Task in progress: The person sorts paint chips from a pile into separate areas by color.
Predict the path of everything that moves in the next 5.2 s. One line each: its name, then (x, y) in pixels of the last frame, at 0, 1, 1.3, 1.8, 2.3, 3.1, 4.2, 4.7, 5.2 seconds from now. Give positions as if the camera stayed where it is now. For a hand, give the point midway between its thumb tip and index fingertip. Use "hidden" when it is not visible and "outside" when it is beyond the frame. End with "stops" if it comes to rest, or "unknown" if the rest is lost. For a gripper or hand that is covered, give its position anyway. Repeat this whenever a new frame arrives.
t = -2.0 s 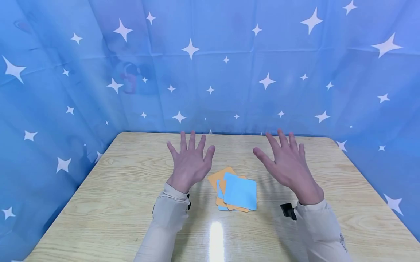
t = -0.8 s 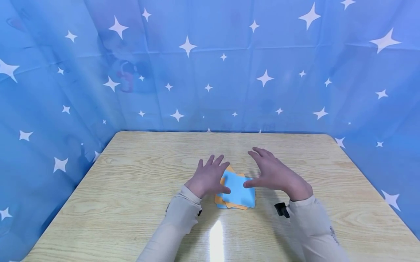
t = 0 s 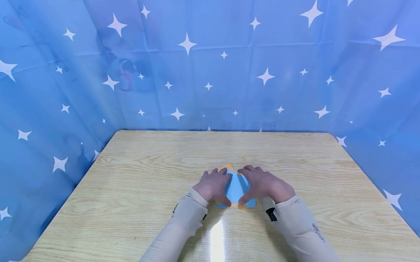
light blue paint chip: (238, 189) (237, 190) (236, 188) (236, 179) (234, 166) (226, 164) (173, 162) (169, 176) (170, 183)
left hand: (236, 191) (236, 194) (239, 191) (239, 182) (233, 169) (225, 168) (176, 169) (174, 182) (176, 188)
right hand: (243, 188) (244, 195) (244, 193) (245, 182) (244, 172) (236, 170) (184, 168) (180, 181) (181, 187)

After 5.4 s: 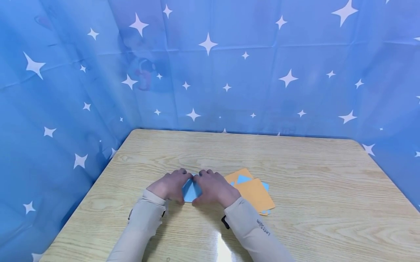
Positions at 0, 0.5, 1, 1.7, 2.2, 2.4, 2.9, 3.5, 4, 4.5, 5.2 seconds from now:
orange paint chip: (257, 196) (257, 196) (257, 196) (257, 196) (257, 196) (257, 196) (257, 196) (268, 199) (264, 199) (262, 193) (265, 173)
left hand: (193, 192) (199, 191) (216, 175) unknown
right hand: (197, 191) (197, 190) (217, 178) (263, 167) (267, 168) (265, 176) (262, 193) (263, 199) (262, 197) (261, 192) (267, 178)

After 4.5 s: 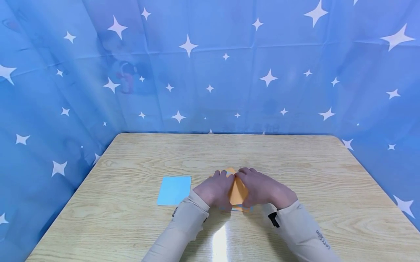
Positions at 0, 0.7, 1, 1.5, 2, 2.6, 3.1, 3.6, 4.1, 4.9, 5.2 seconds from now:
orange paint chip: (238, 191) (238, 171) (240, 172) (253, 171) (282, 166) (300, 178) (299, 187) (298, 188) (287, 187) stops
left hand: (237, 194) (237, 176) (238, 176) (247, 176) (277, 176) (294, 191) (289, 197) (286, 202) (289, 194) (249, 171) (235, 169)
right hand: (245, 191) (248, 176) (249, 178) (257, 175) (282, 174) (298, 186) (294, 194) (293, 196) (284, 182) (262, 165) (256, 165)

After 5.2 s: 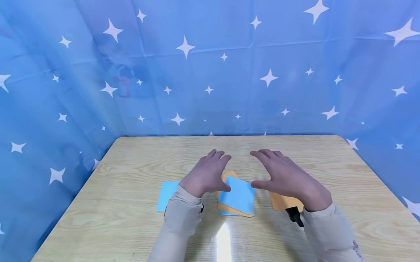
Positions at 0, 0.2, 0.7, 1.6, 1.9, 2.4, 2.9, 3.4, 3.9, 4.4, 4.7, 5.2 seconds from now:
light blue paint chip: (238, 195) (238, 195) (238, 195) (238, 191) (237, 183) (235, 174) (229, 177) (193, 176) (174, 185) (174, 196) stops
left hand: (236, 173) (234, 176) (237, 191) (239, 193) (240, 186) (239, 177) (230, 178) (196, 177) (178, 188) (178, 198) (177, 201) (184, 192)
right hand: (257, 169) (253, 173) (246, 190) (247, 195) (248, 188) (248, 179) (239, 178) (204, 178) (185, 188) (187, 200) (187, 203) (190, 189)

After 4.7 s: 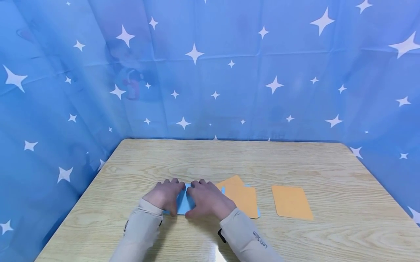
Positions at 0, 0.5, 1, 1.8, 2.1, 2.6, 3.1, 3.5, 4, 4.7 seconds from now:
orange paint chip: (243, 201) (243, 201) (243, 201) (243, 201) (249, 200) (245, 201) (244, 203) (244, 202) (243, 192) (237, 178)
left hand: (183, 203) (190, 194) (206, 179) (239, 196) (241, 203) (237, 206) (239, 203) (243, 205) (239, 194) (234, 183)
right hand: (192, 206) (196, 192) (221, 180) (250, 191) (245, 200) (246, 205) (244, 203) (244, 202) (244, 191) (244, 185)

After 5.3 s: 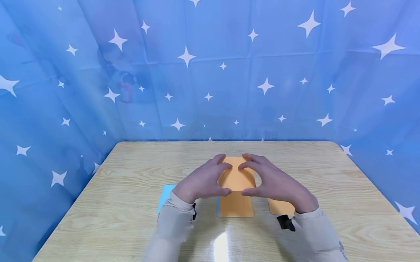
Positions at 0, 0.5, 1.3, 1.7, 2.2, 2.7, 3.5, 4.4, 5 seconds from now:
orange paint chip: (237, 175) (278, 175) (295, 192) (291, 198) (292, 198) (286, 198) stops
orange paint chip: (236, 204) (236, 204) (236, 204) (236, 204) (236, 204) (236, 204) (236, 204) (236, 200) (237, 195)
left hand: (236, 179) (276, 181) (294, 197) (288, 205) (288, 205) (285, 199) (239, 183) (235, 204) (237, 196)
right hand: (246, 182) (284, 183) (299, 198) (296, 204) (295, 204) (285, 196) (253, 185) (245, 202) (243, 196)

